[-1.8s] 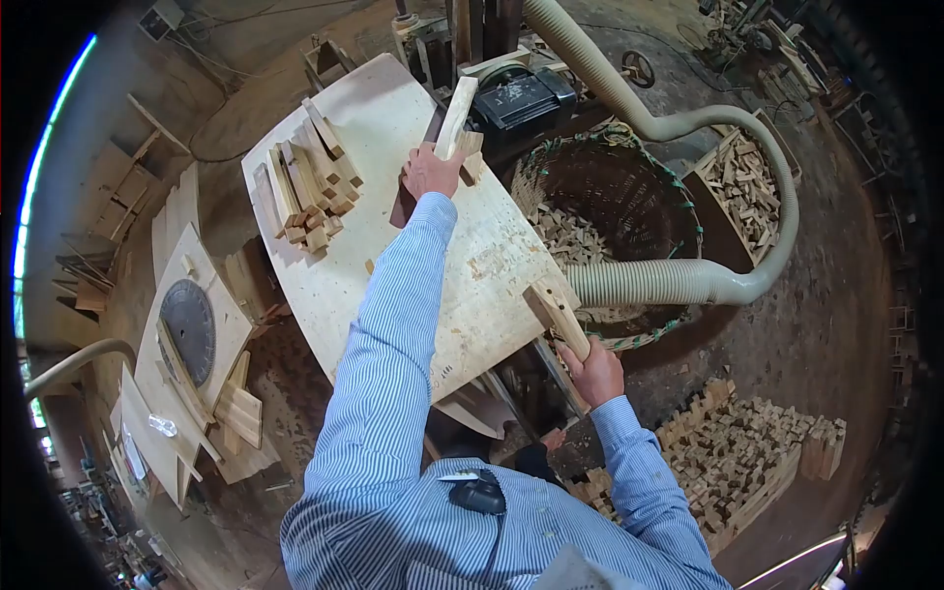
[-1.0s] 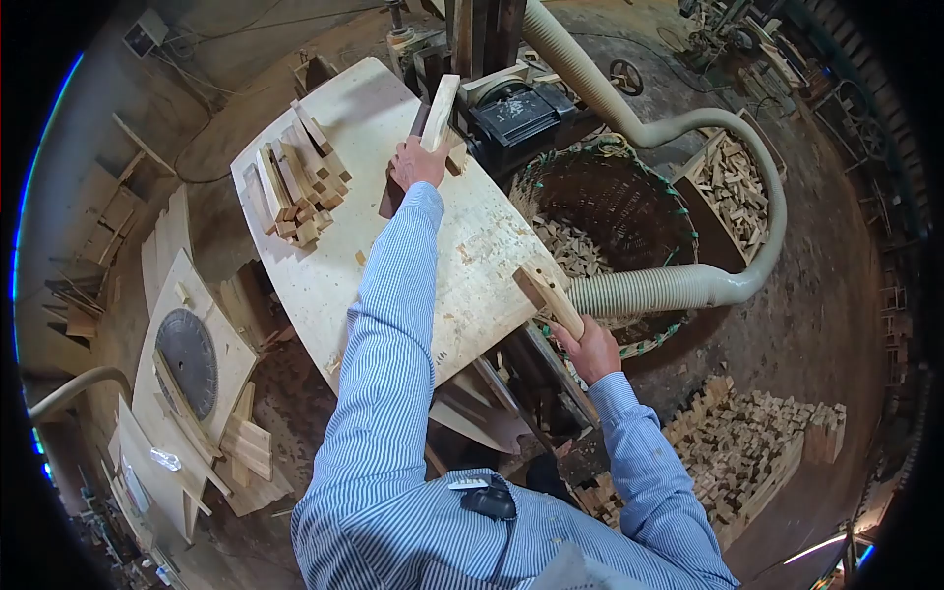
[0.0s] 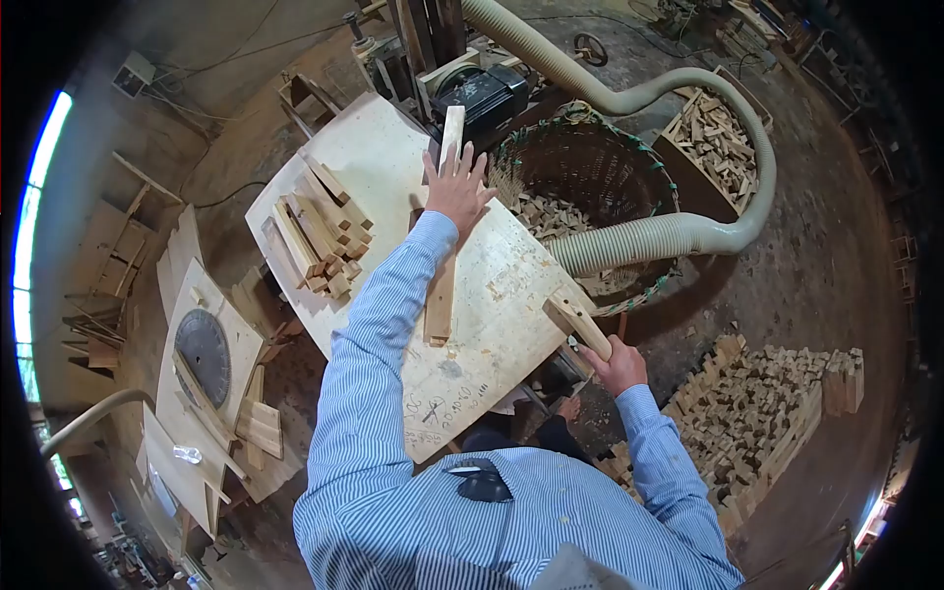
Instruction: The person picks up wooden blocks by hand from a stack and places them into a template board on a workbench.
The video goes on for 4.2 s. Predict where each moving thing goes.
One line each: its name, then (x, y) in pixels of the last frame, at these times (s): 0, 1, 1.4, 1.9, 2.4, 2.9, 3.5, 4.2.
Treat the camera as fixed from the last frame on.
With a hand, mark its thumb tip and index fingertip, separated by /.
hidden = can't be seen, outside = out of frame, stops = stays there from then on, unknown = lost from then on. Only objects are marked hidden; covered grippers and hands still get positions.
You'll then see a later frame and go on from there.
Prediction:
sliding wooden saw table with fence and handle: (416, 273) (412, 267) (413, 269) (403, 268) (403, 267) (421, 260) (430, 259) (418, 269)
long wooden block: (326, 178) (325, 169) (375, 160) (424, 180) (428, 173) (433, 165) stops
left hand: (494, 190)/(483, 156) (346, 184)/(315, 183) (351, 182)/(349, 187) (416, 204)/(414, 197) (425, 198)/(417, 188) (429, 181)/(418, 176) stops

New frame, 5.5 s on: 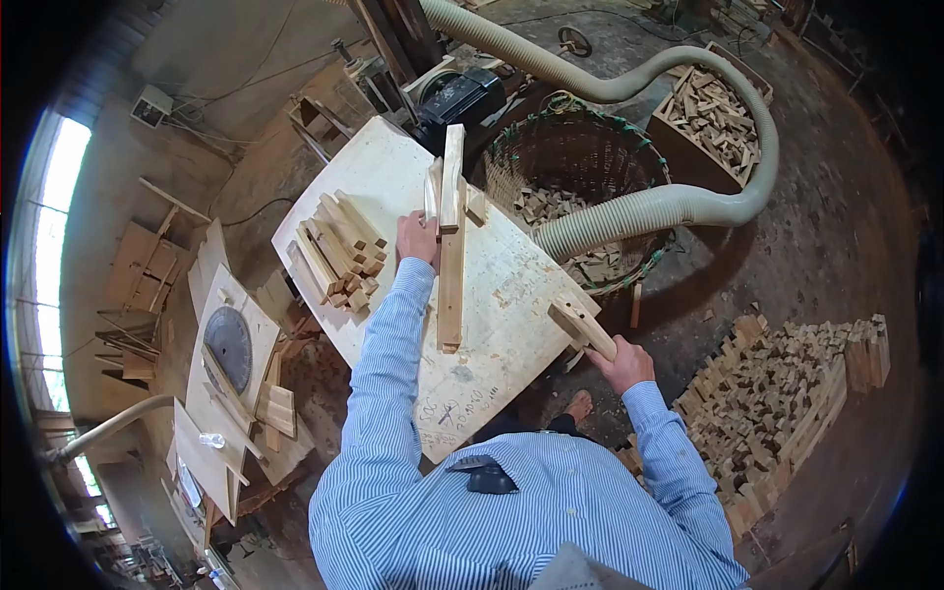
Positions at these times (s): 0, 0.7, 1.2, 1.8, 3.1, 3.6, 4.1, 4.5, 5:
long wooden block: (432, 196) (435, 180) (433, 173) (431, 176) (436, 180) (436, 171) (434, 167) (432, 170) (432, 176)
left hand: (434, 220)/(423, 213) (435, 196)/(427, 191) (434, 190)/(425, 186) (434, 189)/(426, 184) (436, 193)/(431, 192) (434, 182)/(428, 183) (432, 178)/(426, 180) (433, 178)/(428, 179) (435, 186)/(424, 181)

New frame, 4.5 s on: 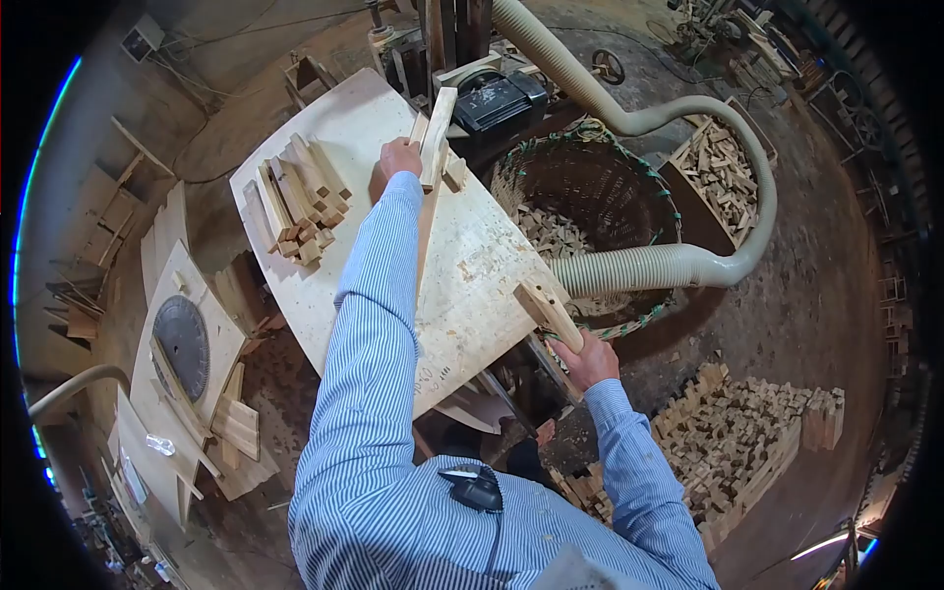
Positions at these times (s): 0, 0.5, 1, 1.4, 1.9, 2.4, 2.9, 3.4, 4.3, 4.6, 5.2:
sliding wooden saw table with fence and handle: (395, 236) (391, 249) (390, 254) (389, 252) (390, 247) (396, 234) (396, 239) (390, 248) (390, 250) (391, 250) (378, 236)
long wooden block: (417, 134) (417, 137) (417, 144) (425, 135) (423, 130) (421, 125) (422, 126) (406, 123) (426, 134) (421, 138) (445, 161)
left hand: (417, 142)/(411, 143) (417, 147)/(407, 142) (416, 155)/(405, 154) (420, 143)/(412, 144) (418, 139)/(411, 140) (422, 130)/(415, 131) (424, 133)/(418, 133) (401, 134)/(399, 117) (428, 134)/(423, 144) (412, 135)/(411, 137) (424, 157)/(434, 157)
right hand: (552, 341)/(574, 341) (556, 342)/(579, 345) (562, 342)/(586, 347) (561, 345)/(586, 349) (558, 346)/(582, 351) (552, 340)/(574, 346) (556, 343)/(577, 344) (560, 345)/(583, 349) (562, 342)/(587, 349) (562, 343)/(586, 349) (483, 220)/(490, 165)

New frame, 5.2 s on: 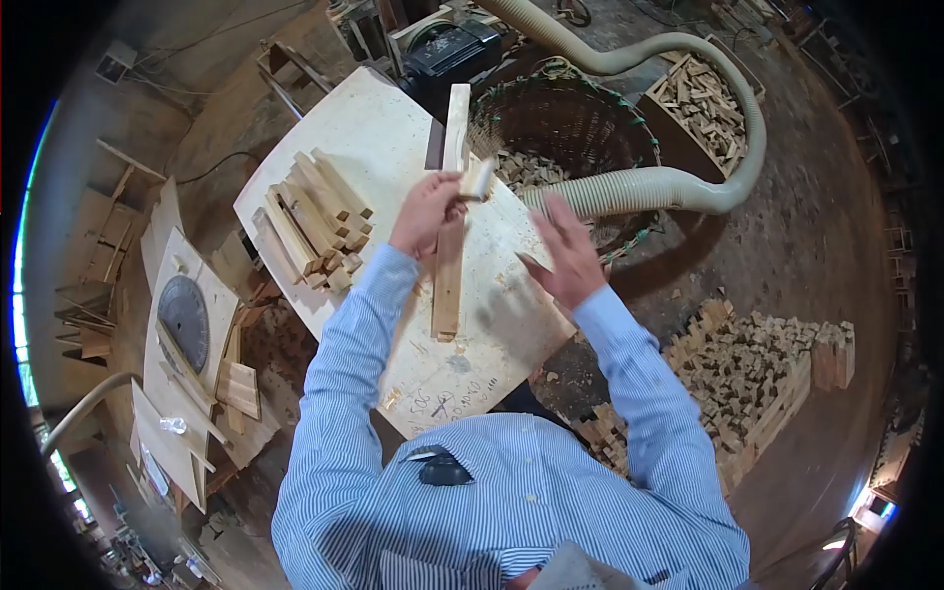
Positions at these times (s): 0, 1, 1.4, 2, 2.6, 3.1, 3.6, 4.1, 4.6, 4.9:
long wooden block: (475, 180) (488, 169) (478, 157) (472, 159) (472, 157) (474, 156) (473, 153) (473, 150) (470, 156) hidden
left hand: (453, 180)/(461, 175) (476, 199)/(477, 177) (455, 181)/(439, 167) (470, 172)/(436, 162) (468, 173)/(435, 161) (467, 169)/(435, 159) (468, 166)/(432, 154) (469, 165)/(431, 151) (470, 166)/(433, 153) (482, 189)/(464, 163)
right hand: (528, 254)/(535, 207) (491, 167)/(496, 159) (477, 149)/(475, 143) (473, 158)/(479, 145) (605, 367)/(621, 344) (607, 359)/(622, 355) (599, 351)/(614, 350) (596, 349)/(610, 350) (602, 352)/(616, 352) (604, 352)/(619, 354)

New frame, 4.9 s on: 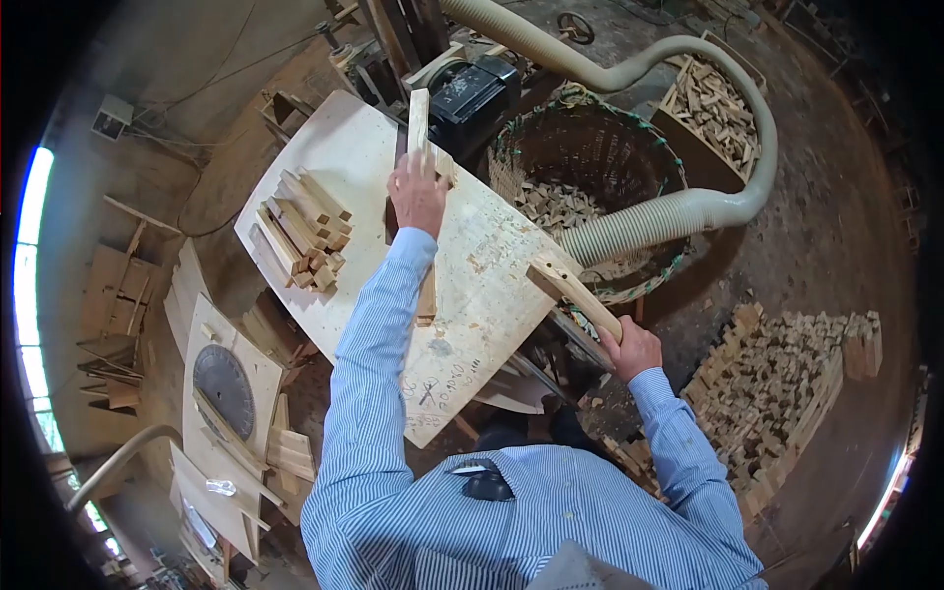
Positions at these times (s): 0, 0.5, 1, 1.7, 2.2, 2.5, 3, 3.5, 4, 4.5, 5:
long wooden block: hidden hidden hidden hidden hidden hidden hidden hidden (258, 260) (349, 239) (381, 272)
left hand: (444, 174)/(422, 152) (461, 169)/(449, 139) (446, 186)/(433, 162) (437, 204)/(403, 183) (435, 208)/(401, 186) (437, 209)/(402, 187) (438, 206)/(401, 187) (291, 223)/(266, 231) (266, 258)/(266, 253) (355, 245)/(350, 227) (378, 285)/(367, 271)
right hand: (601, 329)/(621, 332) (607, 331)/(630, 333) (610, 331)/(633, 332) (483, 178)/(487, 171) (429, 159)/(439, 160) (435, 147)/(439, 147) (538, 209)/(545, 195) (596, 329)/(614, 303) stops

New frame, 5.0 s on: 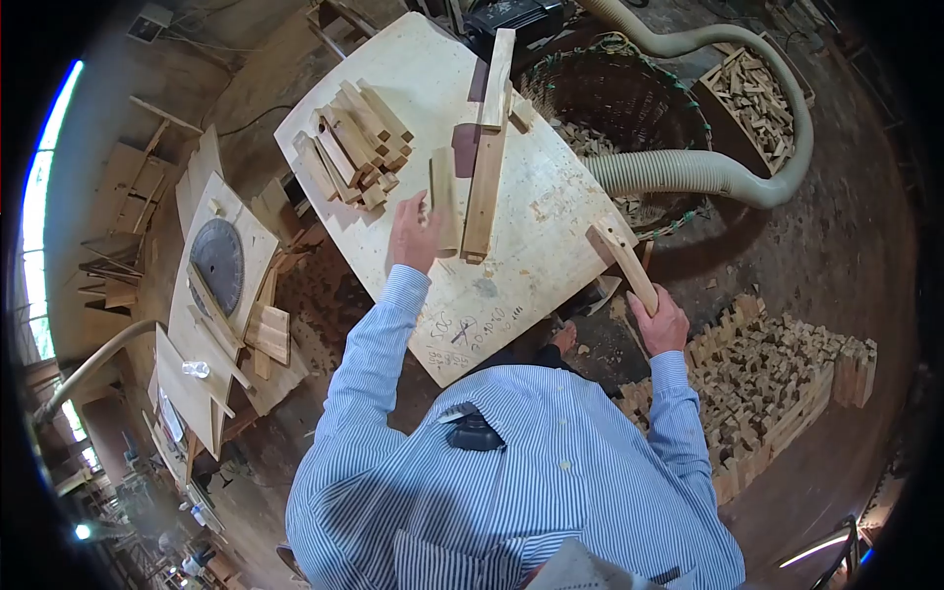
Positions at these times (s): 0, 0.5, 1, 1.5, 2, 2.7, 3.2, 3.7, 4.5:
long wooden block: (443, 199) (449, 155) (477, 82) stops
left hand: (438, 213)/(426, 196) (458, 181)/(445, 175) (480, 99)/(467, 93) (476, 99)/(469, 92) (475, 110)/(464, 96) (475, 106)/(462, 91) (475, 103)/(464, 90) (476, 104)/(464, 93) (473, 106)/(461, 103)
right hand: (634, 296)/(653, 285) (634, 297)/(655, 286) (635, 299)/(654, 288) (635, 297)/(652, 290) (637, 298)/(653, 293) (630, 297)/(647, 297) (628, 294)/(646, 295) (632, 296)/(651, 299) (640, 301)/(661, 304)

